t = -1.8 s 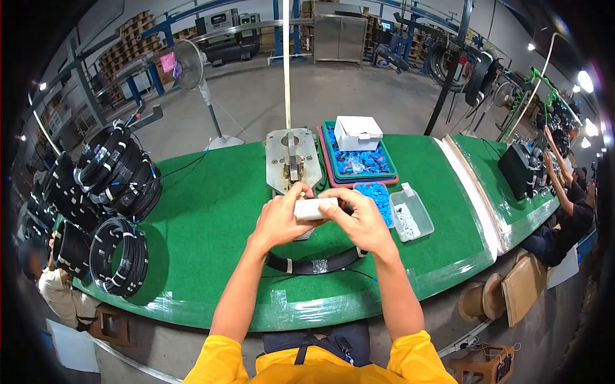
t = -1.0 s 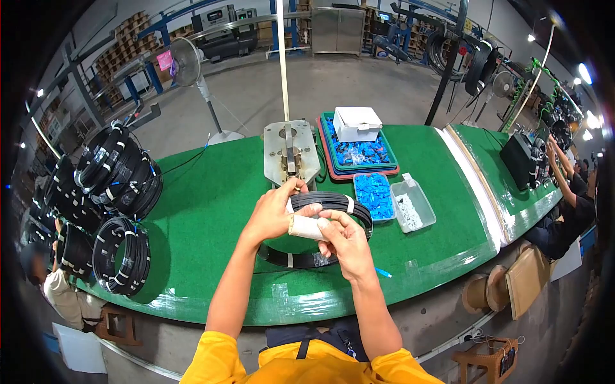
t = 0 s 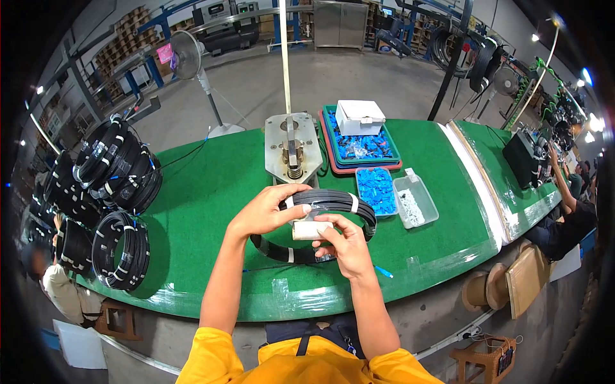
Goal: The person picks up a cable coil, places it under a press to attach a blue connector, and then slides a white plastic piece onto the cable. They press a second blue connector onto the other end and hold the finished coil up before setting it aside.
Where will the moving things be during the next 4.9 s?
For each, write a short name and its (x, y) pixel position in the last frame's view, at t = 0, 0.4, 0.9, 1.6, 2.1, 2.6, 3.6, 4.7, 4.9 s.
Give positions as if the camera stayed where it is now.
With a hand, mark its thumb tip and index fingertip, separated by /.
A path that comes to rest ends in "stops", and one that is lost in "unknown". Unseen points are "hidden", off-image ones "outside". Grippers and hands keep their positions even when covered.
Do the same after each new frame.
small roll of clear wrapping film: (311, 230) (309, 224) hidden hidden (323, 191) (327, 185) (339, 209) stops
left hand: (307, 211)/(311, 191) (307, 219)/(312, 192) (313, 216)/(308, 191) (323, 215)/(323, 188) (314, 211)/(323, 189) (328, 213)/(337, 195) (310, 205)/(319, 171) (268, 224)/(269, 227) (270, 226)/(271, 228)
right hand: (321, 227)/(316, 217) (316, 222)/(315, 212) (310, 220)/(313, 200) (316, 213)/(320, 199) (316, 196)/(321, 185) (321, 183)/(327, 180) (342, 199)/(352, 180) (358, 214)/(358, 213) (362, 218)/(362, 219)

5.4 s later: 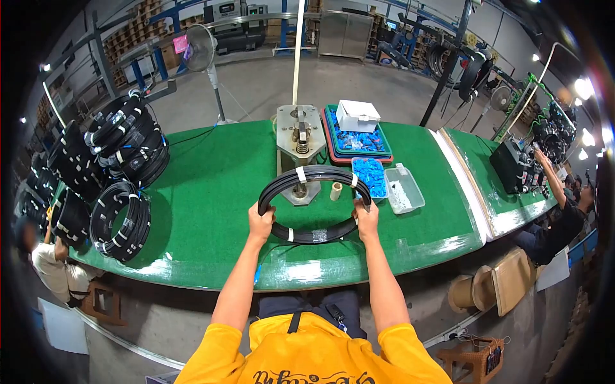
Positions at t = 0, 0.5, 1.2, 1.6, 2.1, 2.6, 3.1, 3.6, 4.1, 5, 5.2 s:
left hand: (274, 208)/(271, 209) (279, 211)/(279, 212) (278, 205)/(277, 211) (264, 212)/(275, 204) (269, 218)/(271, 206) (246, 212)/(270, 213) (248, 194)/(270, 210) (275, 197)/(271, 200) (272, 197)/(268, 204) (236, 206)/(261, 208) (237, 210)/(260, 209)
right hand: (353, 200)/(355, 201) (355, 205)/(359, 205) (364, 226)/(356, 211) (348, 241)/(355, 207) (342, 241)/(353, 209) (361, 219)/(351, 211) (373, 203)/(348, 211) (350, 196)/(354, 194) (349, 199)/(354, 201) (380, 211)/(370, 206) (364, 219)/(366, 214)

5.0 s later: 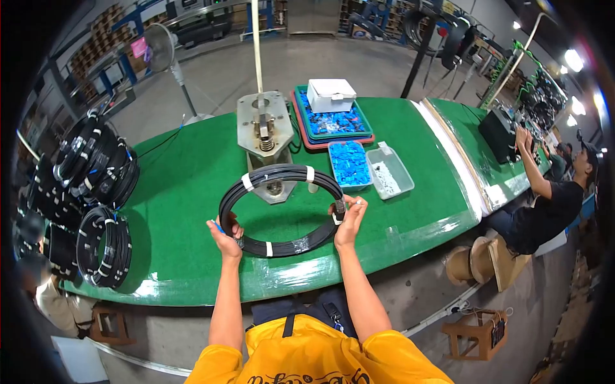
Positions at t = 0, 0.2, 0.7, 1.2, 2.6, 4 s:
black cable coil with blue connectors: (282, 210) (282, 215) (289, 210) (302, 218) (372, 246) (429, 171)
left hand: (205, 221)/(231, 217) (206, 224)/(231, 218) (214, 220)/(235, 210) (228, 226)/(247, 210) (330, 238)/(325, 219) (412, 147)/(409, 137)
right hand: (363, 205)/(352, 199) (346, 218)/(347, 210) (354, 213)/(351, 209) (366, 227)/(375, 222) (414, 258)/(422, 244) (453, 185)/(458, 186)

